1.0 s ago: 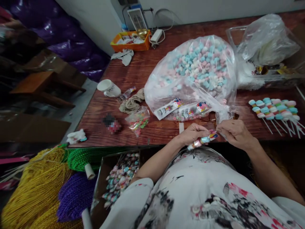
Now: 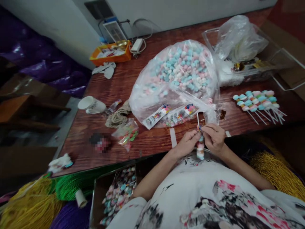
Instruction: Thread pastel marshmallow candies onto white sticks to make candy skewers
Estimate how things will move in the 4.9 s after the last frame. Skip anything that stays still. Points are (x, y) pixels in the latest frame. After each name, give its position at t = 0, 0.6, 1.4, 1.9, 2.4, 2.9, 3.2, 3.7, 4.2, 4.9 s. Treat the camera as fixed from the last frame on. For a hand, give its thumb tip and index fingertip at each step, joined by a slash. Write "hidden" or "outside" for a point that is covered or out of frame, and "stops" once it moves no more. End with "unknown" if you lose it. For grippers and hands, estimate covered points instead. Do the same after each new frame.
wrapped marshmallow skewer: (201, 141) (202, 153) (204, 140) (206, 130) (205, 131) (208, 131) (205, 131) (200, 135) (199, 142) (196, 150)
gold twist tie: hidden hidden hidden hidden hidden (235, 111) (204, 125) (200, 126) (204, 133) (205, 151)
left hand: (203, 134)/(200, 142) (217, 146)/(210, 152) (208, 140)/(206, 144) (207, 129)/(207, 134) (209, 130)/(207, 133) (214, 129)/(213, 131) (207, 128)/(210, 131) (204, 131)/(204, 133) (206, 138)/(205, 141) (200, 148)/(202, 147)
right hand: (204, 132)/(199, 132) (218, 142)/(212, 143) (211, 136)/(210, 140) (224, 114)/(225, 115) (226, 112)/(225, 115) (237, 113)/(235, 112) (211, 131)/(206, 128) (206, 136)/(209, 131) (207, 138)/(208, 141) (207, 149)/(206, 152)

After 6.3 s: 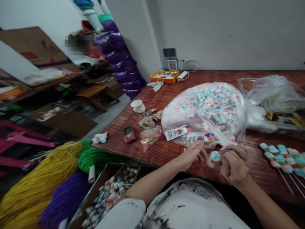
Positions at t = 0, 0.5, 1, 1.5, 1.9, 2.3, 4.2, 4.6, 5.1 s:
wrapped marshmallow skewer: (214, 158) (200, 177) (204, 160) (202, 159) (165, 168) hidden hidden hidden hidden
pastel marshmallow skewer: hidden hidden hidden hidden hidden hidden hidden (221, 146) (223, 157)
printed clear candy wrapper: hidden hidden hidden hidden hidden hidden (201, 138) (198, 140) (204, 150)
left hand: (205, 142)/(211, 145) (204, 173)/(208, 185) (210, 149)/(215, 143) (189, 150)/(193, 143) (169, 168)/(171, 166) unknown
right hand: (224, 156)/(220, 156) (203, 172)/(200, 171) (204, 167)/(198, 167) (205, 149)/(205, 153) (190, 161)/(185, 161) (238, 160)/(237, 158) unknown

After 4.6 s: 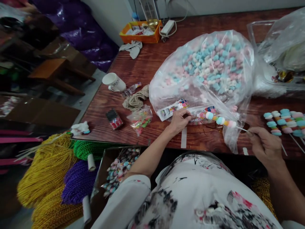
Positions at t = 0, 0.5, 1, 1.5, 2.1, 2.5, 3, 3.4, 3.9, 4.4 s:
pastel marshmallow skewer: (222, 121) (224, 132) (217, 135) (214, 134) (216, 140) (208, 144) (214, 133) (218, 141) (215, 152) (223, 151)
printed clear candy wrapper: (195, 116) (203, 127) (199, 129) (203, 133) (212, 141) (205, 145) (213, 135) (218, 144) (213, 153) hidden
left hand: (193, 116)/(191, 118) (200, 124)/(199, 123) (197, 132)/(203, 129) (205, 137)/(204, 132) (222, 151)/(224, 139) (219, 138)/(214, 139) (216, 128)/(213, 128) (221, 136)/(218, 143) (229, 143)/(222, 147) (223, 151)/(220, 151)
right hand: (249, 135)/(246, 134) (254, 143)/(248, 141) (243, 147)/(237, 145) (238, 140)/(235, 141) (222, 142)/(219, 144) (226, 136)/(221, 140) (221, 134)/(221, 129) (224, 135)/(223, 135) (234, 141)/(228, 136) (227, 150)/(227, 155)

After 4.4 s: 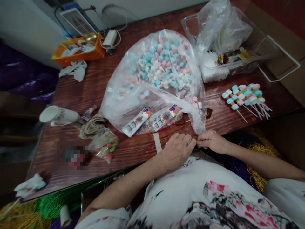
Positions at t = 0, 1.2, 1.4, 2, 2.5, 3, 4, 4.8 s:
pastel marshmallow skewer: (193, 145) (157, 152) (158, 153) (177, 142) (181, 141) (172, 166) (178, 136) (151, 165)
printed clear candy wrapper: hidden (157, 154) (157, 156) hidden hidden (171, 166) (178, 138) (150, 168)
gold twist tie: hidden hidden (177, 125) (176, 132) (180, 131) (183, 156) (174, 124) (162, 141)
left hand: (191, 146)/(191, 146) (159, 144)/(162, 145) (160, 144)/(164, 145) (181, 138)/(182, 141) (184, 137)/(185, 139) (183, 168)/(182, 164) (183, 147)/(181, 147) (130, 154)/(158, 151)
right hand: (196, 143)/(198, 147) (182, 130)/(180, 132) (182, 127)/(181, 130) (186, 134)/(178, 134) (186, 137)/(187, 137) (192, 162)/(186, 166) (180, 130)/(179, 135) (167, 144)/(165, 147)

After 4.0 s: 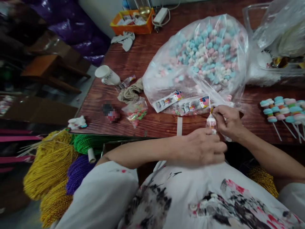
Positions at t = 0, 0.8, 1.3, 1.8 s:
pastel marshmallow skewer: (211, 123) (180, 139) (163, 149) hidden
printed clear candy wrapper: (211, 125) (179, 141) hidden hidden
gold twist tie: (212, 111) (192, 123) hidden hidden
left hand: (214, 135)/(209, 135) (172, 121)/(191, 129) (160, 147)/(166, 146) (140, 148)/(140, 151)
right hand: (217, 118)/(214, 122) (196, 127)/(193, 129) (174, 145)/(174, 148) (197, 139)/(195, 140)

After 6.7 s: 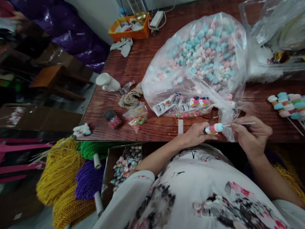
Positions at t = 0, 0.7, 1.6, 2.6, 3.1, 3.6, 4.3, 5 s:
pastel marshmallow skewer: (213, 129) (209, 129) (209, 132) (211, 136) (212, 129) (211, 131) (208, 136) (203, 134)
printed clear candy wrapper: (205, 130) (206, 130) (207, 132) (210, 136) (209, 129) (210, 131) (206, 137) (203, 135)
left hand: (217, 140)/(210, 133) (220, 142)/(208, 132) (221, 147)/(212, 138) (217, 148)/(209, 142) (205, 127)/(201, 128) (205, 130)/(203, 129) (216, 130)/(214, 129) (207, 123)/(208, 130)
right hand: (231, 124)/(235, 123) (223, 123)/(228, 127) (221, 131)/(224, 135) (230, 136)/(229, 136) (232, 136)/(234, 134) (230, 137)/(233, 137) (216, 120)/(217, 123) (210, 126)/(208, 125)

